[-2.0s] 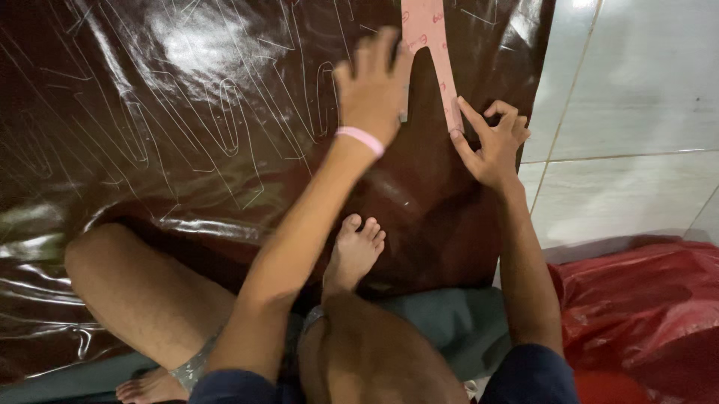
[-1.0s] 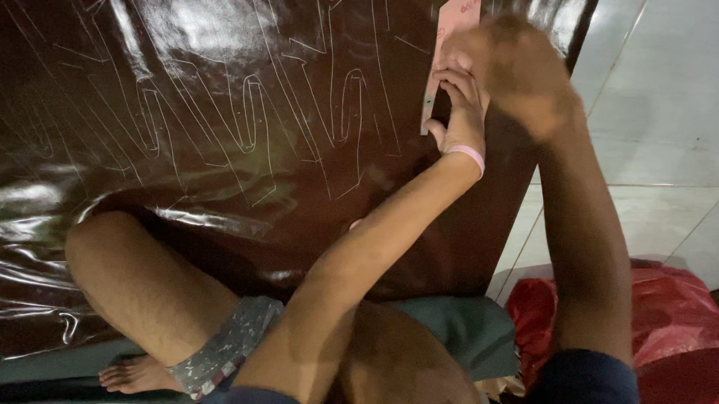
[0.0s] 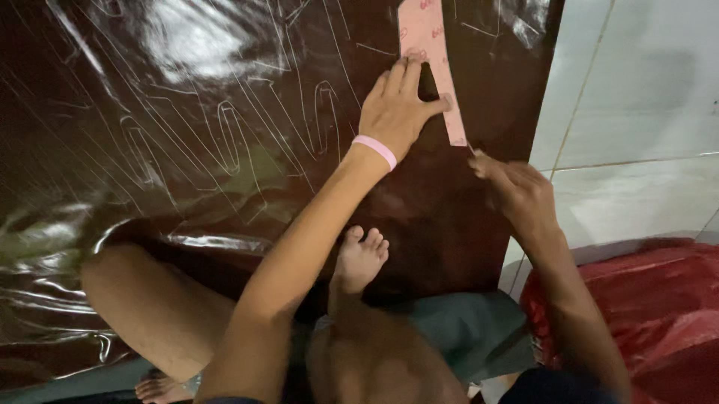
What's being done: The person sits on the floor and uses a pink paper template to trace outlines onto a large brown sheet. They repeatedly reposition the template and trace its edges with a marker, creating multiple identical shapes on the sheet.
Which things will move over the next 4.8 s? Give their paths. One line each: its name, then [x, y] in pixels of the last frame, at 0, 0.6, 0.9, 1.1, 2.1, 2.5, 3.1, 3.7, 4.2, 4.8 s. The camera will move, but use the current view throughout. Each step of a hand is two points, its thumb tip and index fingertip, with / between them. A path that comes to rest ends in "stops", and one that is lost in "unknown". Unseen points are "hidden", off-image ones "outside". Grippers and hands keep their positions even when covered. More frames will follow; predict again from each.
pink forked paper template: [427, 52] [434, 52] [433, 51] [441, 50] [423, 45] [413, 42] [406, 136] [440, 132] stops
thin marker pen: [472, 150] [421, 144] [429, 138] [436, 138] [466, 138] hidden hidden hidden hidden hidden
left hand: [417, 111]/[447, 101] [411, 127]/[448, 101] [404, 127]/[446, 89] [405, 124]/[435, 49] [394, 109]/[438, 75] [389, 114]/[418, 39] [391, 110]/[374, 92] [430, 161]/[407, 91] [432, 163]/[409, 87] [434, 161]/[408, 84]
right hand: [494, 175]/[478, 161] [447, 158]/[431, 151] [453, 148]/[442, 144] [455, 128]/[437, 118] [493, 147]/[479, 144] [428, 111]/[416, 105] [506, 147]/[500, 147] [447, 152]/[468, 94] [450, 150]/[466, 91] [447, 147]/[465, 89]

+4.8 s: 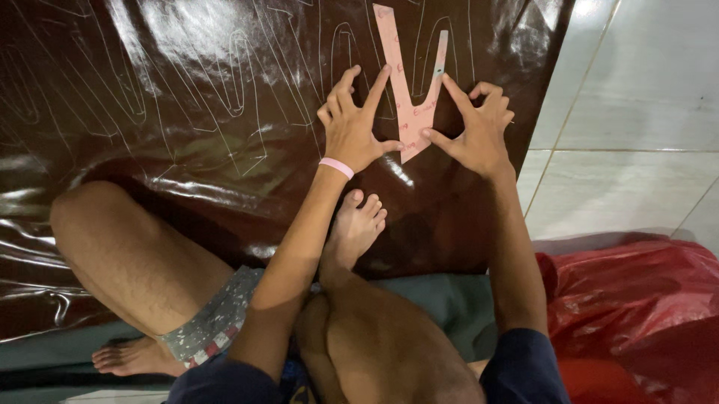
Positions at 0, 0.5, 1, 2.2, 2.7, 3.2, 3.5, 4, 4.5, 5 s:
pink forked paper template: [416, 117] [415, 114] [414, 112] [381, 121] [378, 115] [378, 120] [384, 133] [389, 130] [399, 129] [406, 132]
thin marker pen: hidden hidden hidden hidden hidden [394, 27] [413, 127] [431, 48] [421, 171] [432, 130]
left hand: [406, 152]/[387, 67] [404, 151]/[386, 68] [403, 152]/[382, 67] [397, 156]/[407, 130] [416, 140]/[417, 117] [413, 113]/[402, 102] [390, 123]/[391, 89] [389, 123]/[420, 74] [400, 122]/[425, 68] [395, 131]/[427, 73]
right hand: [420, 139]/[446, 82] [421, 136]/[445, 79] [419, 133]/[444, 76] [405, 167]/[391, 161] [398, 80]/[392, 76] [418, 30]/[408, 34] [430, 125]/[417, 120] [457, 57]/[442, 56] [441, 179]/[432, 173] [458, 166]/[453, 159]

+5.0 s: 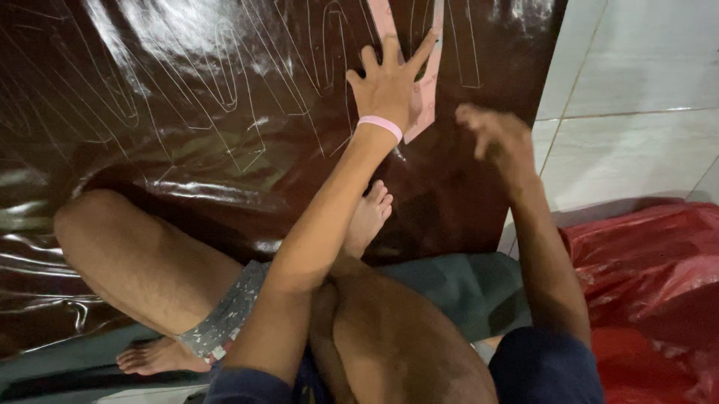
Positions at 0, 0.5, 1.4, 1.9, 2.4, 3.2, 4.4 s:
pink forked paper template: [424, 90] [427, 90] [487, 59] [461, 23] [461, 23] outside outside
thin marker pen: [443, 94] [453, 41] hidden hidden hidden hidden hidden
left hand: [401, 104]/[430, 36] [398, 96]/[433, 27] [381, 96]/[364, 58] [300, 126]/[290, 105] [329, 118]/[322, 100] [423, 14]/outside [441, 56]/outside
right hand: [472, 129]/[467, 122] [482, 51]/[468, 46] [470, 109]/[506, 78] [473, 131]/[496, 106] [589, 121]/[615, 94] [469, 61]/outside [467, 61]/outside

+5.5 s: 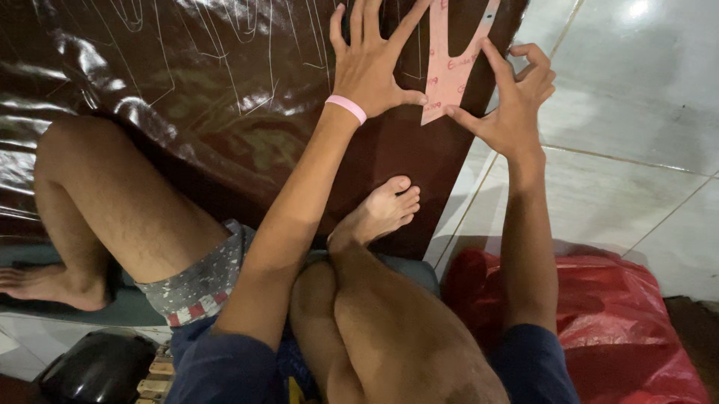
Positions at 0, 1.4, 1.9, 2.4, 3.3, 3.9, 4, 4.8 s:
pink forked paper template: [452, 67] [452, 58] [441, 54] [447, 63] [427, 45] [437, 70] stops
left hand: [424, 105]/outside [460, 102]/[469, 71] [449, 82]/[463, 52] [446, 70]/[444, 46] [423, 73]/outside [423, 71]/[465, 1] [432, 62]/outside [427, 81]/[465, 2]
right hand: [446, 116]/[487, 51] [427, 119]/[415, 117] unknown

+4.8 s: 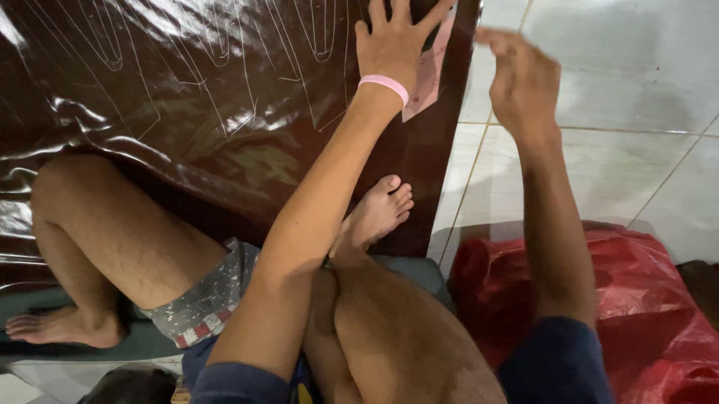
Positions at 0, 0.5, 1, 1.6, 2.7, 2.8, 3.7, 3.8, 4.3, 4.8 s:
pink forked paper template: [429, 62] [428, 60] [320, 50] outside [94, 59] [102, 64] [189, 91] [163, 98] stops
thin marker pen: [476, 34] [466, 8] hidden hidden outside outside outside outside outside outside
left hand: [417, 75]/outside [409, 89]/outside [318, 73]/[300, 54] outside [155, 90]/[95, 75] [161, 94]/[104, 80] [205, 128]/[158, 109] [205, 136]/[150, 108] [189, 161]/[139, 131] [207, 122]/[161, 84]
right hand: [501, 44]/[486, 43] [501, 5]/[481, 7] [499, 42]/[490, 45] [373, 32]/outside [326, 8]/outside [326, 3]/outside outside outside outside outside

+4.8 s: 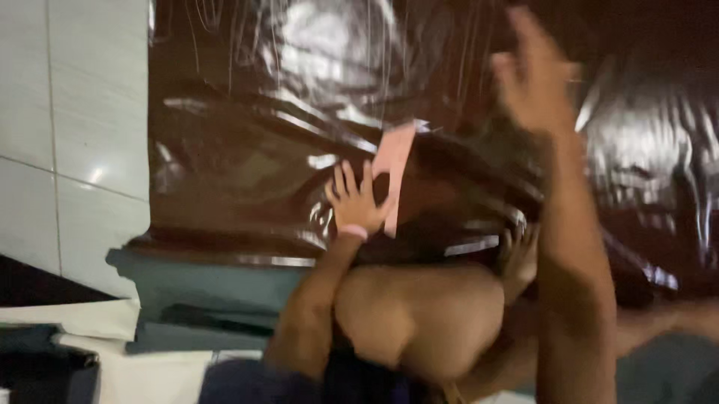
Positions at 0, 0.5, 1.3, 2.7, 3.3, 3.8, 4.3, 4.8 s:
pink forked paper template: [390, 166] [372, 124] [360, 72] [360, 72] [360, 72] [371, 70] [362, 68] [397, 53]
thin marker pen: [574, 79] hidden hidden [690, 141] outside [686, 111] [603, 187] hidden
left hand: [390, 190]/[362, 159] [359, 136]/[347, 125] [342, 35]/outside [302, 154]/[290, 120] [322, 165]/[306, 131] [386, 131]/[392, 97] [378, 147]/[394, 104] [400, 146]/[419, 100]
right hand: [494, 60]/[516, 13] [623, 233]/[640, 228] [575, 78]/[618, 47] [607, 113]/[642, 79] [636, 86]/[662, 39] [610, 94]/[643, 64] [558, 159]/[587, 134] [569, 221]/[591, 205]

